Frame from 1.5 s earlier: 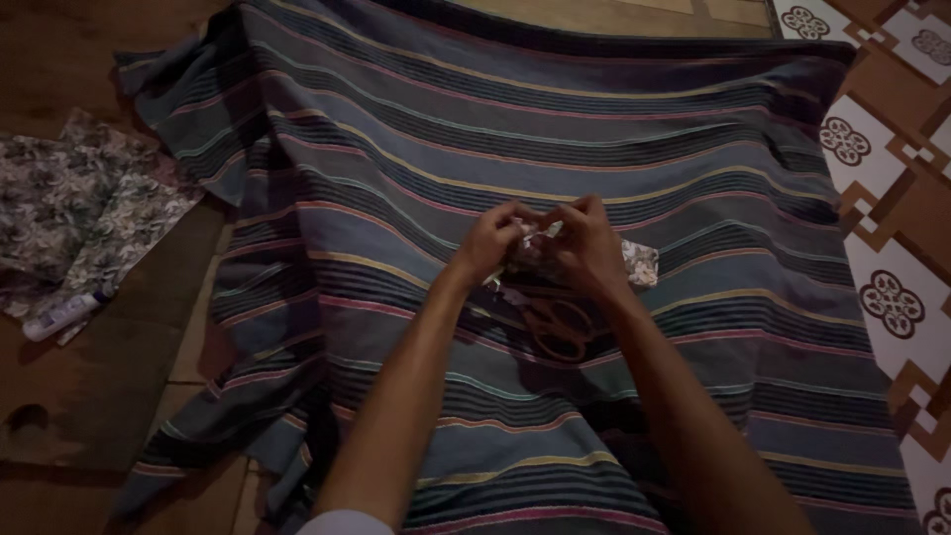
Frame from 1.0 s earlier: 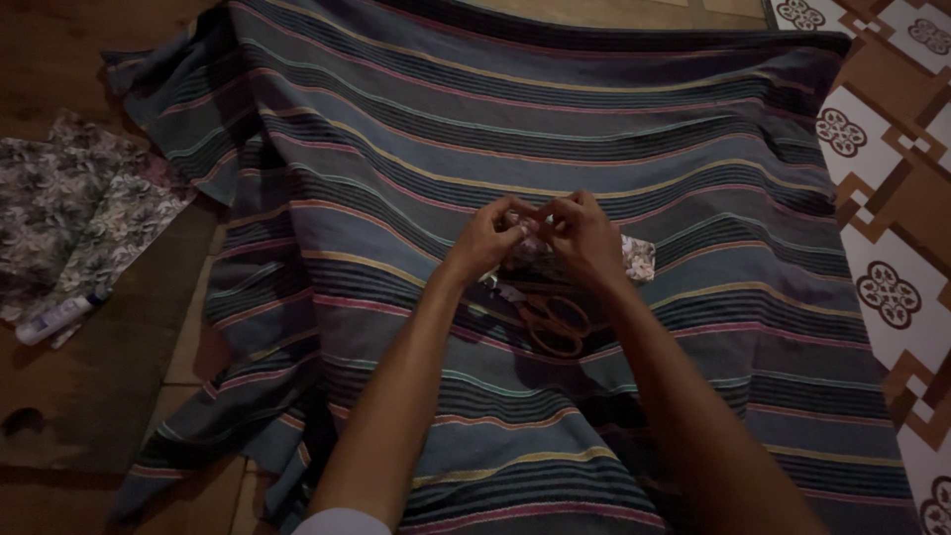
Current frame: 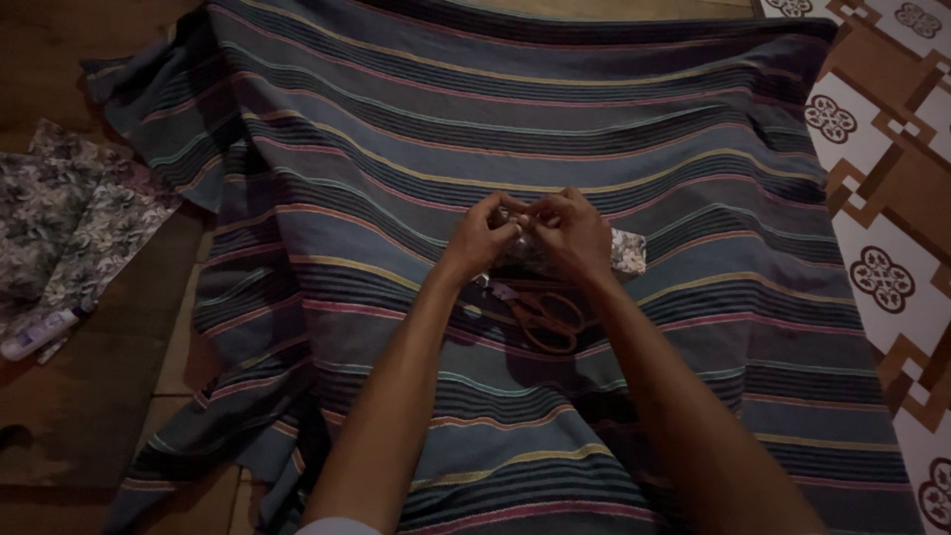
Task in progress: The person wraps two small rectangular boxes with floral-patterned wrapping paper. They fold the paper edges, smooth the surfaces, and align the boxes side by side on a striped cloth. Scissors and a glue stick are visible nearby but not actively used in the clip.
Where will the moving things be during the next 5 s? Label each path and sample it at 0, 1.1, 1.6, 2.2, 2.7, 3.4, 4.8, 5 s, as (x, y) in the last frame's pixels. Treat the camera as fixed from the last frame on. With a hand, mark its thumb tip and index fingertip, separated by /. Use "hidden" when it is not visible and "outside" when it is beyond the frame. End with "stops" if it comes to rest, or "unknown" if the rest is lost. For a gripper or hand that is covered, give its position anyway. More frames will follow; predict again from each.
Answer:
long rectangular floral-wrapped box: (562, 245) (557, 248) (556, 245) (557, 246) (556, 242) (534, 224) (579, 226) (570, 231)
left hand: (517, 227)/(522, 214) (520, 220)/(521, 212) (510, 223)/(506, 195) (513, 226)/(506, 208) (510, 241)/(502, 207) (488, 199)/(470, 207) (548, 284)/(516, 236) (479, 240)/(482, 228)
right hand: (519, 219)/(533, 215) (522, 216)/(531, 206) (527, 207)/(534, 198) (525, 212)/(534, 198) (527, 215)/(521, 205) (626, 236)/(639, 221) (594, 258)/(581, 228) (596, 260)/(569, 234)

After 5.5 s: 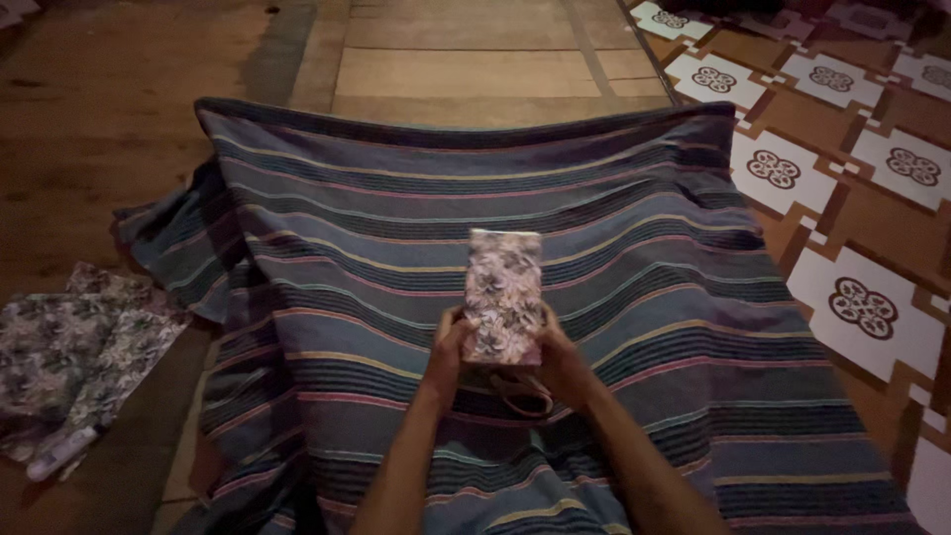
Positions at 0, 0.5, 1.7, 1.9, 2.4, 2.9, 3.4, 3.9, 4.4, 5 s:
long rectangular floral-wrapped box: (504, 297) (484, 311) (537, 256) (537, 255) (514, 255) (508, 270) (507, 272) (507, 277) (521, 267) (590, 310)
left hand: (471, 321)/(476, 313) (437, 303)/(442, 291) (369, 245)/(433, 219) (378, 217)/(447, 216) (398, 300)/(400, 194) (416, 299)/(390, 197) (369, 248)/(429, 219) (368, 273)/(415, 206) (405, 267)/(407, 186) (561, 348)/(548, 249)
right hand: (527, 330)/(523, 299) (537, 324)/(527, 295) (618, 294)/(676, 205) (613, 311)/(649, 204) (620, 331)/(631, 174) (611, 340)/(604, 196) (593, 325)/(589, 236) (578, 299)/(583, 235) (566, 302)/(562, 227) (559, 296)/(542, 252)

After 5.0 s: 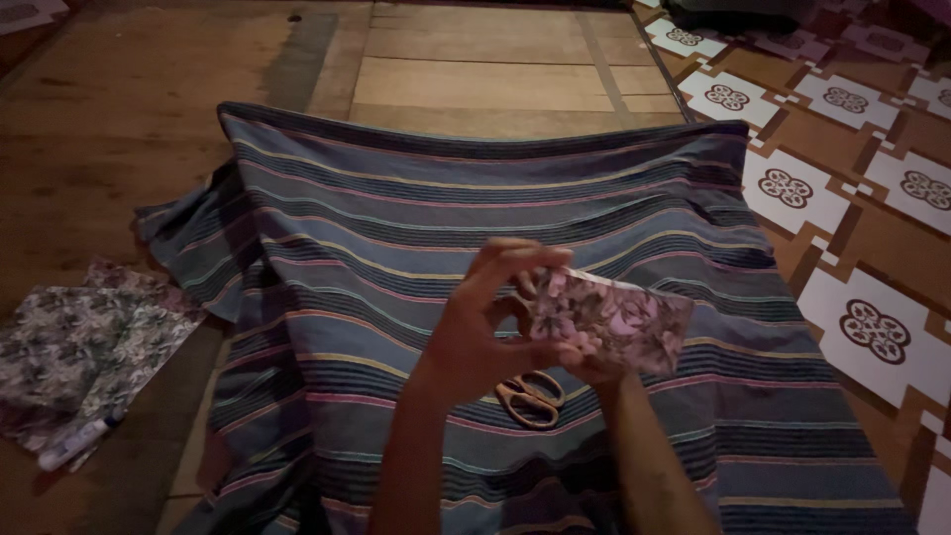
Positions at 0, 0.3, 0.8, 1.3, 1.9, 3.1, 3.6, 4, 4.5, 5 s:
long rectangular floral-wrapped box: (606, 321) (587, 312) (526, 299) (508, 282) (515, 265) (500, 294) (502, 308) (502, 316) (523, 259) (500, 292)
left hand: (579, 357)/(569, 260) (562, 351)/(546, 260) (488, 326)/(468, 251) (447, 300)/(435, 244) (409, 264)/(438, 258) (442, 271)/(478, 275) (452, 306)/(476, 296) (452, 293)/(477, 287) (404, 271)/(444, 256) (446, 278)/(473, 278)
right hand: (574, 306)/(556, 262) (572, 308)/(546, 267) (585, 334)/(538, 290) (565, 323)/(550, 321) (564, 292)/(579, 243) (518, 324)/(550, 234) (564, 288)/(557, 232) (558, 326)/(554, 255) (568, 289)/(590, 241) (505, 321)/(524, 250)

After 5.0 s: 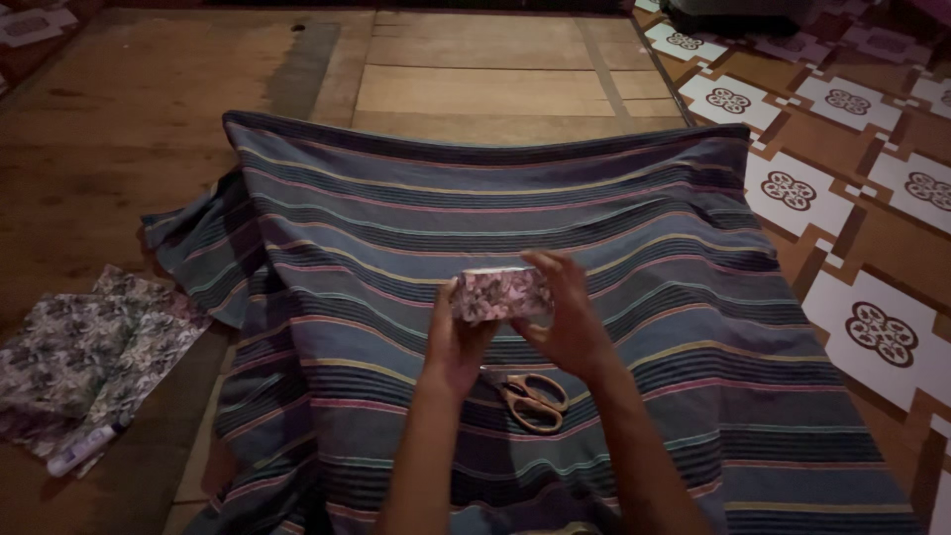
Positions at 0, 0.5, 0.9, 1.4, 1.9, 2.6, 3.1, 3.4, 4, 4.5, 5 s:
left hand: (447, 281)/(474, 280) (449, 284)/(458, 253) (482, 308)/(469, 241) (479, 315)/(465, 237) (478, 307)/(467, 240) (428, 271)/(465, 250) (446, 277)/(468, 252) (455, 277)/(500, 281) (455, 324)/(432, 247) (460, 329)/(433, 255) (470, 329)/(435, 252)
right hand: (506, 322)/(524, 251) (555, 272)/(540, 255) (548, 291)/(536, 271) (552, 291)/(544, 255) (551, 292)/(545, 254) (529, 330)/(537, 263) (531, 337)/(539, 264) (537, 343)/(528, 278) (547, 332)/(534, 266) (555, 337)/(537, 267) (592, 269)/(517, 284)

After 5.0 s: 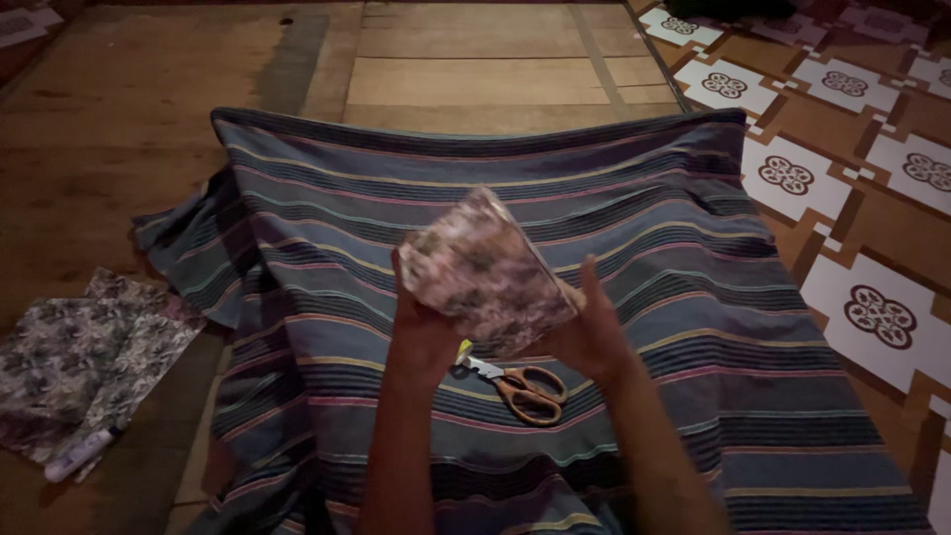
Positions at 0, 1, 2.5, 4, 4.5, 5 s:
long rectangular floral-wrapped box: (487, 273) (538, 292) (516, 270) (536, 291) (497, 311) (534, 329)
left hand: (466, 323)/(429, 247) (506, 331)/(502, 251) (419, 272)/(457, 255) (392, 269)/(460, 235) (363, 265)/(432, 238) (381, 293)/(428, 265)
right hand: (588, 261)/(513, 277) (545, 307)/(558, 275) (617, 240)/(586, 236) (703, 249)/(604, 236) (618, 265)/(566, 270) (645, 252)/(578, 222)

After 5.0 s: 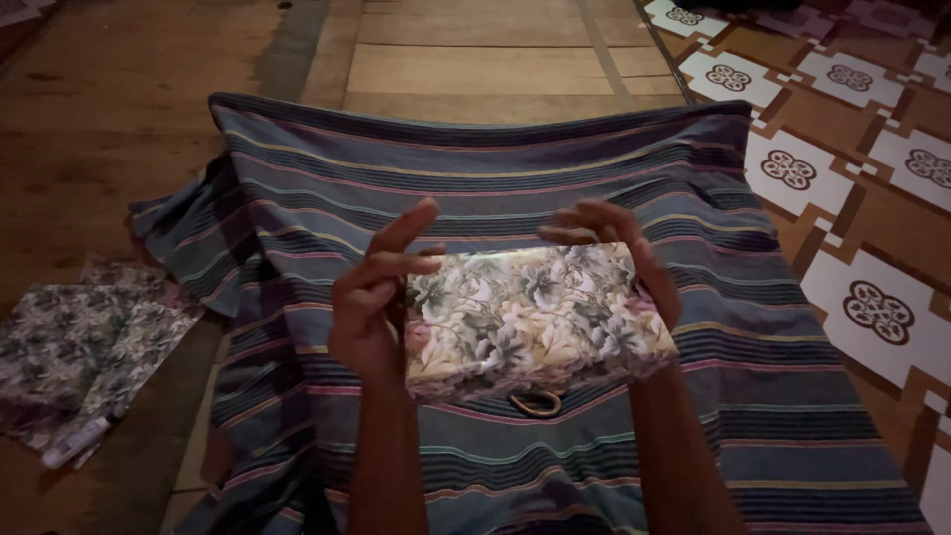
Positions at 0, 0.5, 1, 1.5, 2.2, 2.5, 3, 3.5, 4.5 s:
long rectangular floral-wrapped box: (535, 320) (527, 315) (506, 268) (404, 303) (343, 314) (341, 314) (366, 319) (556, 329) (679, 450)
square floral-wrapped box: (55, 343) (55, 343) (55, 343) (55, 343) (60, 309) (52, 318) (47, 269) (370, 201) (732, 345)
left hand: (379, 283)/(426, 254) (398, 245)/(439, 234) (374, 229)/(387, 238) (171, 265)/(187, 271) (84, 350)/(36, 368) (49, 365)/(25, 375) (70, 312)/(50, 312) (327, 284)/(330, 261) (518, 327)/(517, 285)
right hand: (649, 242)/(581, 211) (634, 254)/(593, 243) (585, 223)/(575, 217) (457, 314)/(448, 264) (395, 325)/(382, 260) (398, 326)/(382, 265) (417, 325)/(419, 266) (623, 382)/(647, 302) (777, 426)/(711, 369)

